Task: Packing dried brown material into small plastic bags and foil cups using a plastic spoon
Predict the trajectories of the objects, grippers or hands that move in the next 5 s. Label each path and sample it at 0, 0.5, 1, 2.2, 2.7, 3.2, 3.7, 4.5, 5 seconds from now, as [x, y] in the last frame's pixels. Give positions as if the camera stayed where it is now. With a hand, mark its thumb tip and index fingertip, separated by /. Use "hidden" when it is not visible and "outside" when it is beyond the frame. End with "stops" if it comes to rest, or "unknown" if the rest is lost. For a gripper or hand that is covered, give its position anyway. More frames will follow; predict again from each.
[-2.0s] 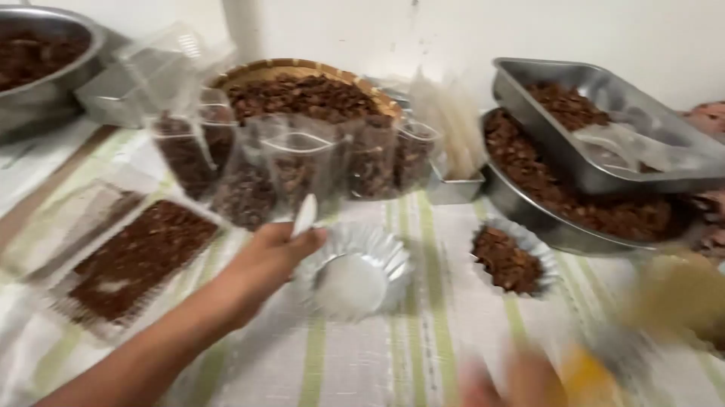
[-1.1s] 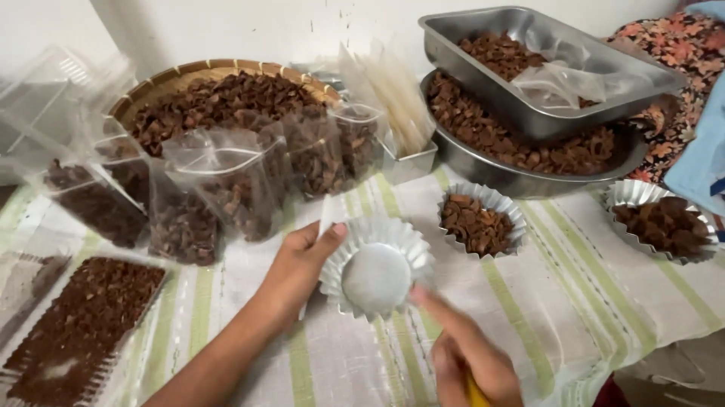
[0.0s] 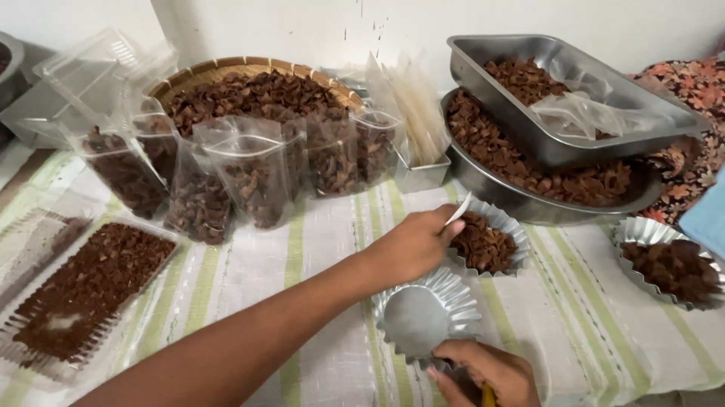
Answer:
empty fluted metal cup: [427, 313] [434, 308] [438, 305] [486, 225] [426, 223] stops
fluted metal cup of brown pieces: [488, 239] [468, 235] [401, 219] [388, 225] [381, 223] [377, 223] [371, 223] [365, 227] [366, 226]
white plastic spoon: [457, 214] [446, 204] [378, 202] [356, 219] [349, 220] [345, 217] [346, 219] stops
yellow-handled brush: [488, 396] [486, 396] hidden [593, 349] [553, 318] [531, 267] [570, 258] stops
left hand: [465, 219]/[456, 234] [420, 230]/[449, 200] [360, 219]/[380, 215] [349, 238]/[358, 208] [342, 239]/[349, 221] [338, 234]/[346, 216] [339, 236]/[346, 217] [343, 240]/[348, 226] [341, 243]/[348, 215]
right hand: [427, 369]/[437, 367] [433, 362]/[433, 354] [437, 363]/[434, 350] [520, 324]/[555, 267] [495, 325]/[477, 314] [522, 293]/[518, 289] [577, 275]/[576, 276] [571, 259]/[590, 238] [433, 104]/[454, 71]

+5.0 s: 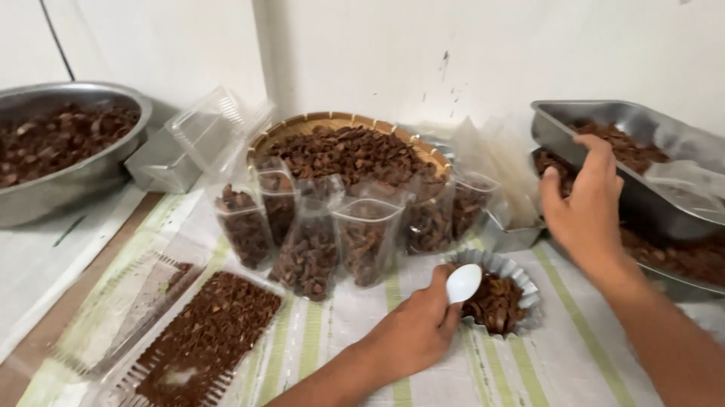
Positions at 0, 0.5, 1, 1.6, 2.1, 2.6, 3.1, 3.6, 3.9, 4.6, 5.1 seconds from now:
fluted metal cup of brown pieces: [496, 294] [517, 283] [531, 286] [556, 286] stops
white plastic spoon: [462, 285] [465, 284] [460, 286] [456, 305] [505, 294] [552, 294] [587, 277] [509, 332] [511, 364] [536, 281] [532, 290]
yellow-handled brush: [703, 340] [714, 345] outside stops
small clear plastic bag: hidden hidden [561, 157] [501, 231] [478, 272] [477, 279] [491, 392] [499, 392] outside [462, 259] [445, 266]
left hand: [459, 307]/[459, 276] [461, 309]/[465, 274] [462, 307]/[466, 273] [469, 319]/[461, 284] [513, 321]/[470, 253] [446, 277]/[458, 305] [490, 371]/[449, 387] [502, 401]/[464, 384] outside [448, 286]/[458, 270] [414, 253]/[429, 258]
right hand: [553, 171]/[576, 140] [542, 190]/[534, 188] [556, 179]/[571, 187] [498, 291]/[476, 291] [500, 298]/[484, 295] [551, 278]/[515, 269] [578, 300]/[543, 276] [503, 348]/[510, 361] [512, 396]/[534, 404] [503, 269]/[495, 268] [498, 280]/[477, 271]

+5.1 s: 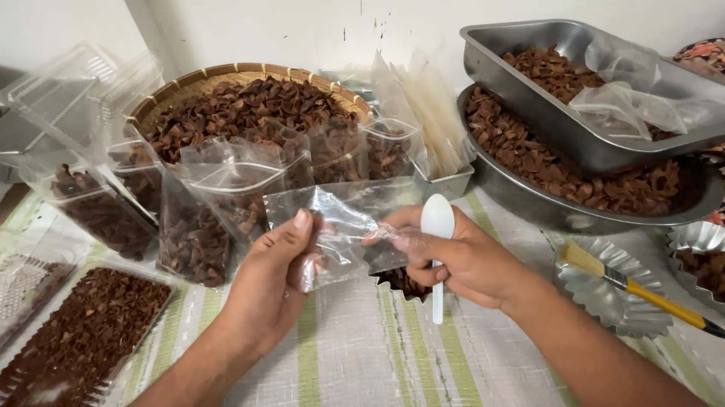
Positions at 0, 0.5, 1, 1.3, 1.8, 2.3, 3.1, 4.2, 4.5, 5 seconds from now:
white plastic spoon: [437, 246] [448, 248] [443, 251] [444, 248] [453, 215] [468, 226] [478, 178] [442, 221] [440, 228] [433, 235]
small clear plastic bag: [342, 232] [365, 230] [367, 246] [370, 246] [371, 235] [377, 242] [358, 224] [380, 247] stops
left hand: [306, 220]/[325, 224] [376, 286]/[331, 193] [374, 300]/[338, 203] [371, 299]/[341, 217] [368, 284]/[326, 215] [372, 286]/[333, 218] [364, 274]/[321, 216] [366, 295]/[340, 227] [361, 294]/[340, 227] [379, 299]/[339, 215]
right hand: [399, 240]/[380, 232] [399, 233]/[372, 230] [408, 262]/[358, 254] [412, 257]/[368, 255] [456, 215]/[426, 169] [440, 183]/[471, 179] [450, 183]/[450, 168] [414, 221]/[382, 215] [405, 235]/[383, 219] [398, 246]/[379, 232]

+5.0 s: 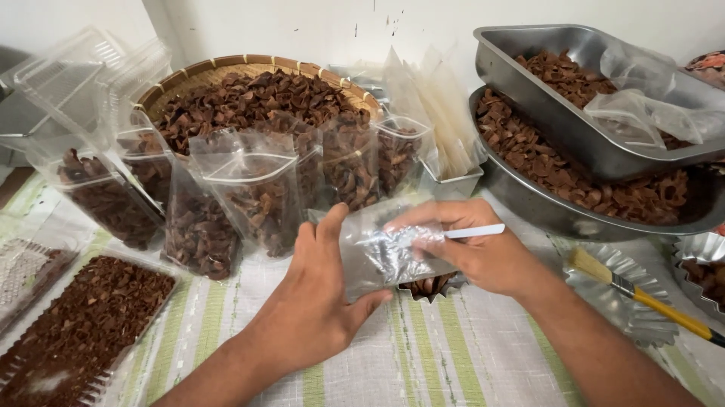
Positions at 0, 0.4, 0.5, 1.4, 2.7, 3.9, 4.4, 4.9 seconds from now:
white plastic spoon: [445, 235] [445, 240] [446, 238] [473, 228] [473, 237] [436, 253] [424, 260] [428, 263]
small clear plastic bag: [387, 244] [386, 241] [386, 239] [379, 238] [379, 225] [374, 254] stops
left hand: [388, 297]/[350, 212] [360, 278]/[344, 215] [360, 278]/[341, 211] [354, 279]/[337, 227] [355, 260]/[328, 216] [335, 278]/[336, 220] [334, 267]/[336, 217] [343, 267]/[329, 213]
right hand: [410, 245]/[391, 230] [412, 243]/[389, 237] [411, 243]/[389, 235] [442, 216]/[416, 219] [430, 217]/[409, 215] [416, 235]/[399, 240] [402, 231]/[405, 230] [381, 258]/[381, 252]

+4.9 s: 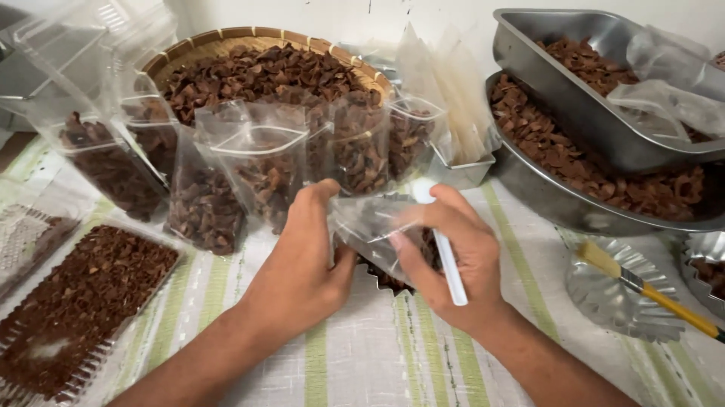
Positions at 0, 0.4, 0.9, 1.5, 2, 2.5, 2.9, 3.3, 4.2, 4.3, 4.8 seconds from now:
white plastic spoon: [442, 243] [454, 239] [475, 225] [479, 222] [482, 228] [487, 229] [482, 223] [487, 221] [457, 219] [453, 220] [453, 223]
small clear plastic bag: [379, 232] [390, 232] [412, 192] [404, 200] [414, 238] [411, 243] [412, 246] [407, 239] [393, 197] [395, 204] [404, 216]
left hand: [351, 245]/[340, 190] [348, 249]/[346, 191] [323, 223]/[339, 186] [320, 216]/[341, 183] [379, 285]/[384, 192] [386, 300]/[373, 179] [391, 310]/[370, 184] [384, 286]/[366, 195] [373, 252]/[349, 186] [377, 248]/[348, 190] [386, 263]/[366, 203]
right hand: [393, 236]/[393, 230] [424, 215]/[402, 197] [444, 204]/[425, 172] [444, 211]/[429, 183] [452, 235]/[439, 241] [452, 242]/[436, 245] [449, 231]/[432, 239] [453, 233]/[442, 210] [445, 236]/[433, 183] [443, 237]/[432, 175] [431, 216]/[429, 202]

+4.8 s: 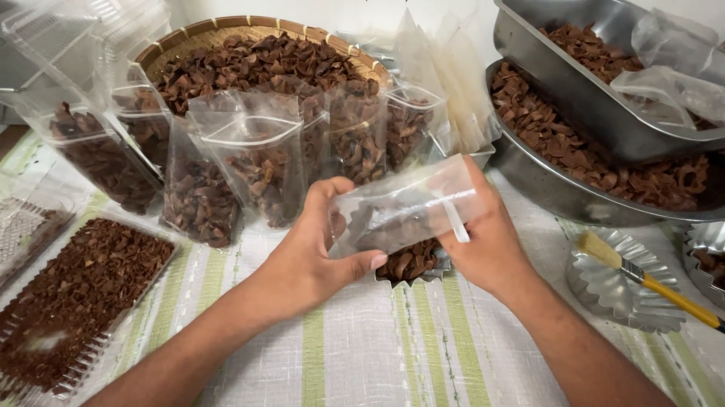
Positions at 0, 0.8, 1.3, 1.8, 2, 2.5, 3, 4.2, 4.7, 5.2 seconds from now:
white plastic spoon: [452, 215] [484, 176] [482, 165] [463, 179] [469, 174] [449, 195] [439, 194] [480, 199] [483, 188] [514, 180]
small clear plastic bag: [402, 208] [411, 218] [389, 179] [394, 184] [395, 188] [404, 201] [409, 207] [381, 188] stops
left hand: [384, 256]/[364, 195] [386, 272]/[369, 199] [376, 234]/[353, 189] [380, 237]/[360, 196] [384, 244]/[363, 199] [389, 251]/[363, 202] [391, 257]/[369, 204] [363, 232]/[322, 173] stops
right hand: [429, 209]/[428, 194] [456, 185]/[455, 178] [512, 165]/[483, 196] [454, 174]/[443, 161] [457, 176]/[462, 170] [437, 190]/[441, 195] [464, 164]/[436, 180] [531, 146]/[502, 172] [538, 143]/[513, 162] [578, 141]/[556, 163]

